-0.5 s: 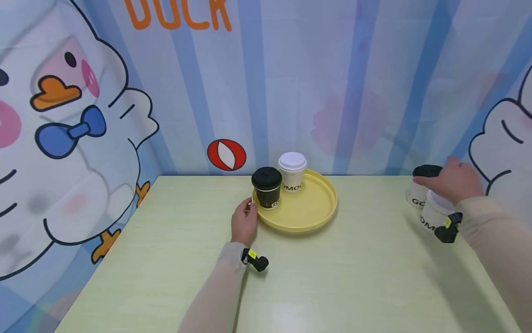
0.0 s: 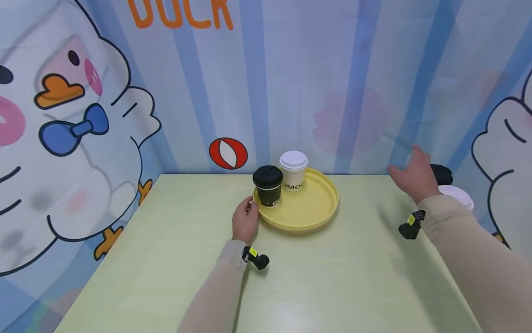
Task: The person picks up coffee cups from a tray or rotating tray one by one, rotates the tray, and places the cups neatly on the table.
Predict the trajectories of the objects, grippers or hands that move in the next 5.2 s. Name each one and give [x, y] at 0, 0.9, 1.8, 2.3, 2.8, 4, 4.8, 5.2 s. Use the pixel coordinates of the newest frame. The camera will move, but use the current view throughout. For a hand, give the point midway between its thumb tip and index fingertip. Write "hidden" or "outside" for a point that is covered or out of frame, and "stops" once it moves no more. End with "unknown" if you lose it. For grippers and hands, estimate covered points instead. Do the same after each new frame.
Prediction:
left hand: [255, 195] [254, 196] [255, 195] [254, 196] [254, 196] [247, 193] [299, 206] [310, 216]
right hand: [390, 155] [350, 181] [330, 194] stops

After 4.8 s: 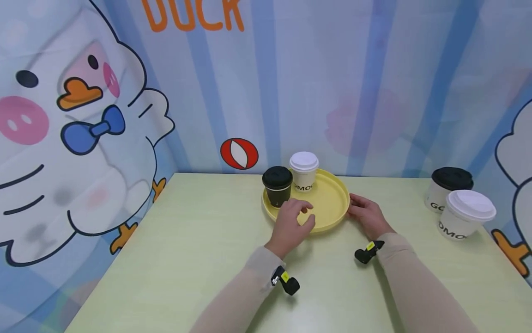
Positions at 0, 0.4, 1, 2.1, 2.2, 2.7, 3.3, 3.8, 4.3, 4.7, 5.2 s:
left hand: [308, 208] [319, 218] [318, 223] [305, 223] [304, 224] [299, 223] [293, 222] [290, 221] [286, 220] stops

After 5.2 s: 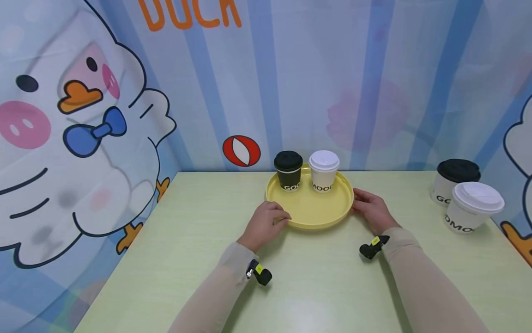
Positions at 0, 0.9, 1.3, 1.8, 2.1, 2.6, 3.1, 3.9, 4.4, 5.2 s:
white cup with white lid: [323, 171] [323, 171] [323, 171] [323, 171] [323, 171] [323, 171] [323, 171] [315, 172] [315, 172] [329, 157]
left hand: [287, 216] [270, 189] [271, 191] stops
right hand: [344, 191] [344, 191] [344, 192] [344, 192] [344, 192] [349, 184] [338, 145] [316, 158] [316, 159] [332, 143]

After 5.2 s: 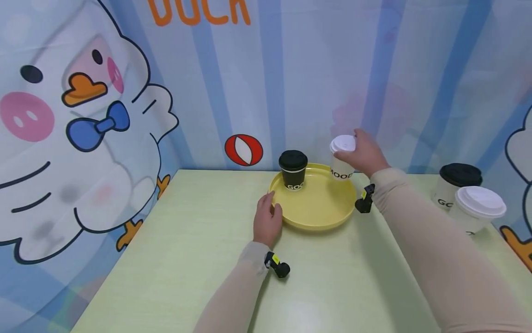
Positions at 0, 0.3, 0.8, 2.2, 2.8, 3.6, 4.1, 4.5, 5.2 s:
white cup with white lid: [343, 158] [361, 154] [386, 163] [407, 184] [409, 183] [411, 183] [416, 183] stops
right hand: [337, 144] [355, 139] [381, 147] [400, 167] [401, 168] [403, 168] [406, 156] [396, 148] [374, 166]

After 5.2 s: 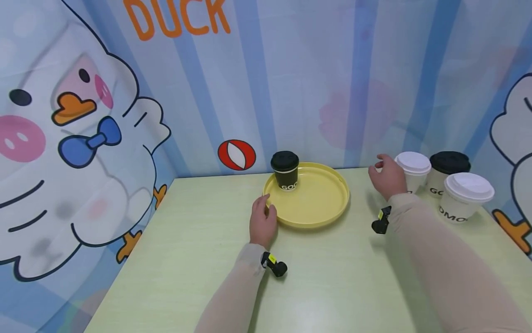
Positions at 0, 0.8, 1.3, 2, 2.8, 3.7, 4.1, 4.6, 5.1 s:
left hand: [270, 196] [270, 196] [270, 196] [270, 196] [278, 190] [326, 214] [323, 216] [318, 218] [312, 219]
right hand: [365, 161] [342, 186] stops

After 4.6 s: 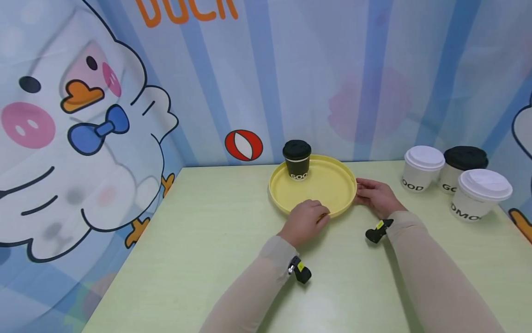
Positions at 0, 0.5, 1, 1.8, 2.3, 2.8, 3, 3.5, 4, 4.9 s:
left hand: [324, 212] [318, 213] [313, 214] [303, 214] [297, 212] [292, 211] [291, 211] [288, 198] [268, 185] [271, 188]

